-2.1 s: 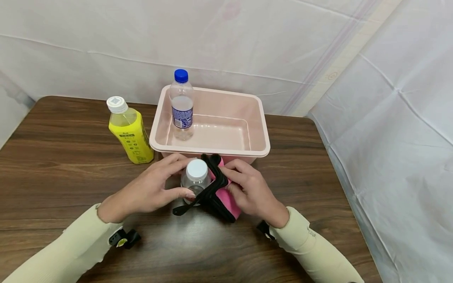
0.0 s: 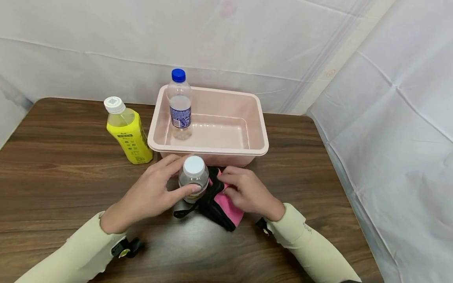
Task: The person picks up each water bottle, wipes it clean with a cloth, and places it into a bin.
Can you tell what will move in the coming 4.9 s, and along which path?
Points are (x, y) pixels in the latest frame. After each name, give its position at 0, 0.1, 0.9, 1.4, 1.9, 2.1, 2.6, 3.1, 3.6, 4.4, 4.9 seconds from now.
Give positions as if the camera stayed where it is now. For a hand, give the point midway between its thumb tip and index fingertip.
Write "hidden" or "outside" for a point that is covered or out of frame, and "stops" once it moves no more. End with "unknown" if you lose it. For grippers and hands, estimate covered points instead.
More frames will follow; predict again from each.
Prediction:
pink cloth with black trim: (221, 201) (221, 195) (218, 188) (217, 203) (218, 206) (221, 198) (220, 188) (219, 202) (219, 208) (221, 190) (230, 207)
right hand: (215, 187) (216, 181) (211, 169) (212, 188) (213, 192) (216, 184) (212, 171) (215, 188) (214, 193) (211, 175) (221, 197)

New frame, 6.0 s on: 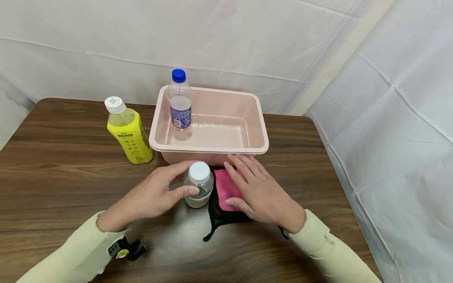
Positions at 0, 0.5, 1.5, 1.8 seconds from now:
small clear bottle with white cap: (199, 188) (198, 188) (197, 176) hidden
left hand: (195, 177) (194, 178) (191, 165) unknown
right hand: (220, 183) (231, 169) (258, 134) unknown

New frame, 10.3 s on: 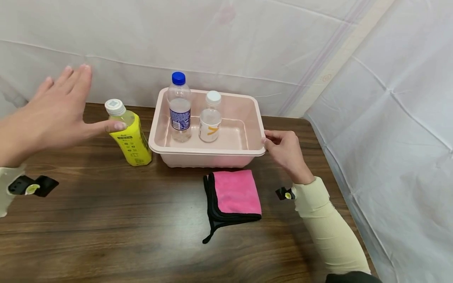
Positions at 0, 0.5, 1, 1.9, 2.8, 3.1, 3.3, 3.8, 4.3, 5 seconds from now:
yellow bottle with white cap: (130, 136) (130, 136) (130, 136) (126, 140) (141, 160) (148, 164) (153, 166) (167, 173) (178, 178) (186, 180)
left hand: (99, 97) (107, 106) (119, 120) (112, 126) (128, 147) (136, 150) (142, 153) (159, 163) (171, 168) (183, 171)
right hand: (256, 135) (256, 135) (256, 135) (256, 136) (257, 136) (256, 135) (256, 135) (257, 137) (253, 143) (229, 175)

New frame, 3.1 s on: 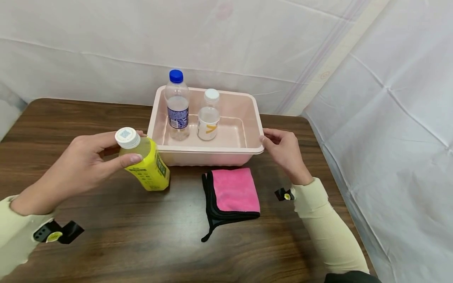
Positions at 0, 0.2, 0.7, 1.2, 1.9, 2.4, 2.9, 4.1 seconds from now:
pink cloth with black trim: (232, 194) (232, 194) (232, 194) (232, 194) (232, 194) (229, 193) (226, 195) (210, 180)
yellow bottle with white cap: (146, 163) (151, 165) (166, 171) (176, 177) (185, 179) (188, 180) (187, 180) (183, 179)
left hand: (134, 149) (140, 152) (157, 162) (170, 166) (181, 169) (187, 171) (187, 171) (183, 167)
right hand: (255, 134) (254, 134) (256, 135) (251, 142) (228, 174) (214, 193) (218, 196) (210, 160)

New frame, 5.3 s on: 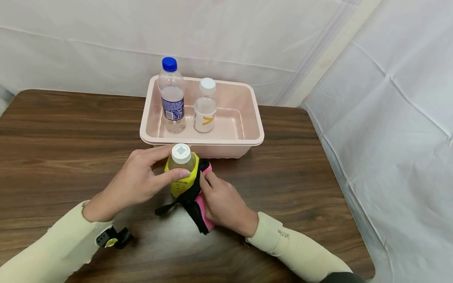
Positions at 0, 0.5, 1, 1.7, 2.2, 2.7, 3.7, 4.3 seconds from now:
pink cloth with black trim: (200, 200) (210, 195) (203, 175) (204, 197) (212, 197) (210, 176) (202, 203) (214, 187)
right hand: (194, 184) (203, 178) (195, 161) (197, 183) (205, 180) (203, 161) (196, 185) (206, 170)

